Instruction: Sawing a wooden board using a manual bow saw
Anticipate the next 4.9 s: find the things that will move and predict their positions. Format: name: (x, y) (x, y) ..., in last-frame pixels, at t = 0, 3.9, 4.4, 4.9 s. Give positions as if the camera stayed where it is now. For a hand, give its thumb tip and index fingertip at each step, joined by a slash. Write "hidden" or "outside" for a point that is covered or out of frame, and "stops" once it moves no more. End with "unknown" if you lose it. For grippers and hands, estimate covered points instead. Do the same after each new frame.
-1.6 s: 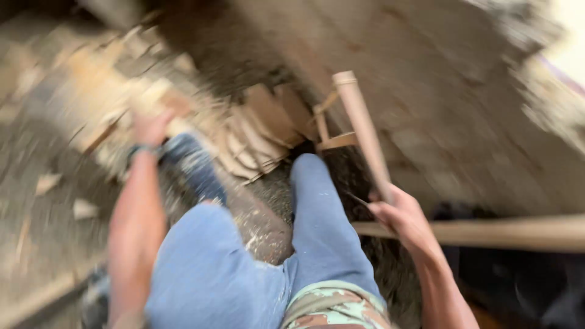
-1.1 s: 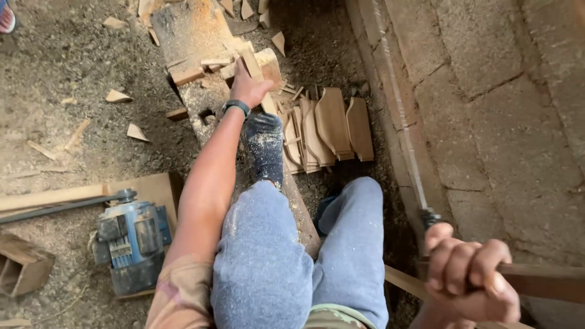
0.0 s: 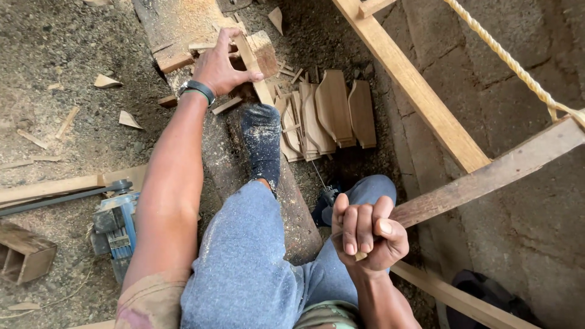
wooden bow saw: (407, 78) (404, 118) (361, 53) (334, 28)
right hand: (378, 225)/(378, 235) (361, 208)/(364, 228) (306, 98)/(308, 113) (357, 177)/(359, 207)

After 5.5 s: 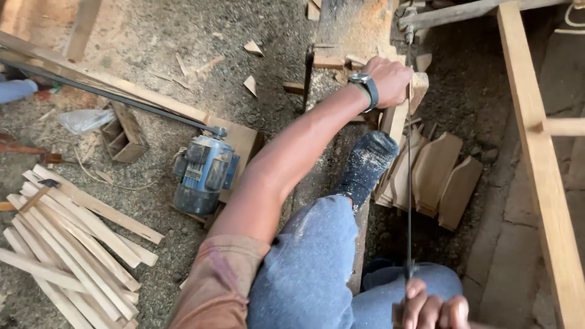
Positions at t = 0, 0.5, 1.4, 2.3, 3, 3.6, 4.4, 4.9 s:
wooden bow saw: (535, 133) (547, 135) (536, 163) (537, 185) (535, 115) (534, 99) (533, 74) (549, 180)
left hand: (404, 95)/(398, 84) (399, 97)/(395, 79) (397, 97)/(393, 79) (397, 99)/(392, 80) (400, 95)/(393, 83) (402, 95)/(397, 80) (405, 96)/(402, 70) (403, 95)/(400, 74)
right hand: (454, 295)/(445, 321) (454, 164)/(440, 188) (446, 233)/(435, 253) (450, 316)/outside (457, 158)/(436, 179) (450, 193)/(436, 217) (454, 179)/(433, 209) (459, 310)/outside

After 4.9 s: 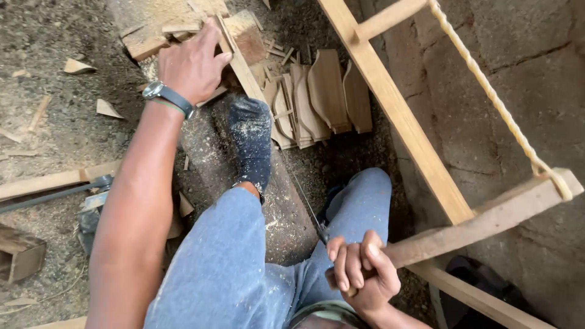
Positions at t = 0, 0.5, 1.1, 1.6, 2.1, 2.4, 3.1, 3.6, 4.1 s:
wooden bow saw: (377, 78) (363, 44) (340, 42) (373, 87) (358, 64) (361, 74) (342, 37) (364, 56) (386, 85)
right hand: (366, 238)/(367, 260) (310, 120)/(306, 154) (296, 110)/(299, 135) (360, 234)/(359, 256) (324, 168)/(328, 192) (356, 223)/(358, 243) (291, 109)/(295, 133) (325, 165)/(329, 184) (345, 202)/(349, 217)

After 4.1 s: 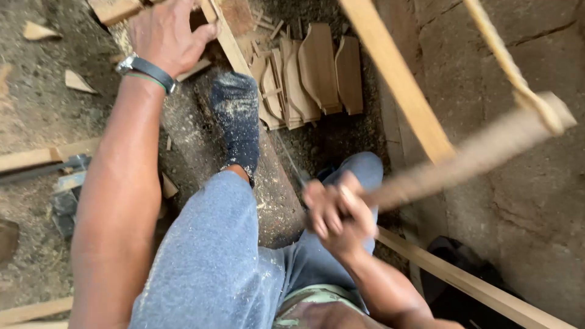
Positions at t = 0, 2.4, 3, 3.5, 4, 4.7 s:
wooden bow saw: (388, 64) (408, 101) (391, 78) (364, 53) (405, 98) outside
left hand: (216, 26)/(195, 2) (214, 25)/outside (211, 25)/(187, 6) (216, 27)/(196, 2) (214, 28)/(189, 3) (213, 3)/outside
right hand: (340, 188)/(343, 204) (370, 227)/(371, 244) (331, 165)/(328, 181) (294, 69)/(294, 100) (366, 220)/(366, 236) (264, 15)/(266, 51)

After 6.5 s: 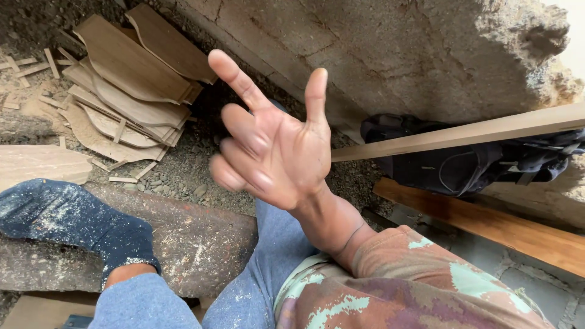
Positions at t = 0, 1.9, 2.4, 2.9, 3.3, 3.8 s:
wooden bow saw: hidden outside outside outside outside (95, 137)
left hand: (193, 38)/(182, 18) outside (11, 34)/outside outside outside unknown
right hand: (325, 69)/(215, 57) outside outside outside outside (230, 279)/(257, 293)

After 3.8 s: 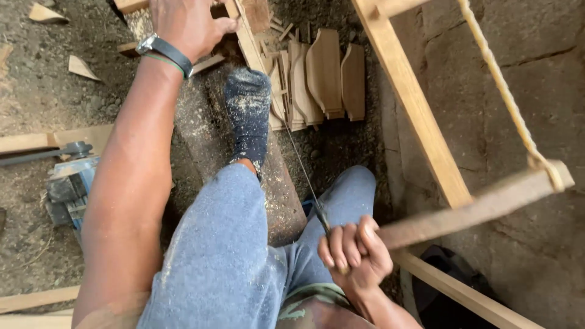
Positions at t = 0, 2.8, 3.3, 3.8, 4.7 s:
wooden bow saw: (404, 82) (400, 63) (381, 14) (399, 68) (401, 46)
right hand: (360, 219)/(360, 246) (337, 146)/(338, 178) (295, 61)/(296, 93) (351, 178)/(354, 213) (339, 146)/(340, 180)

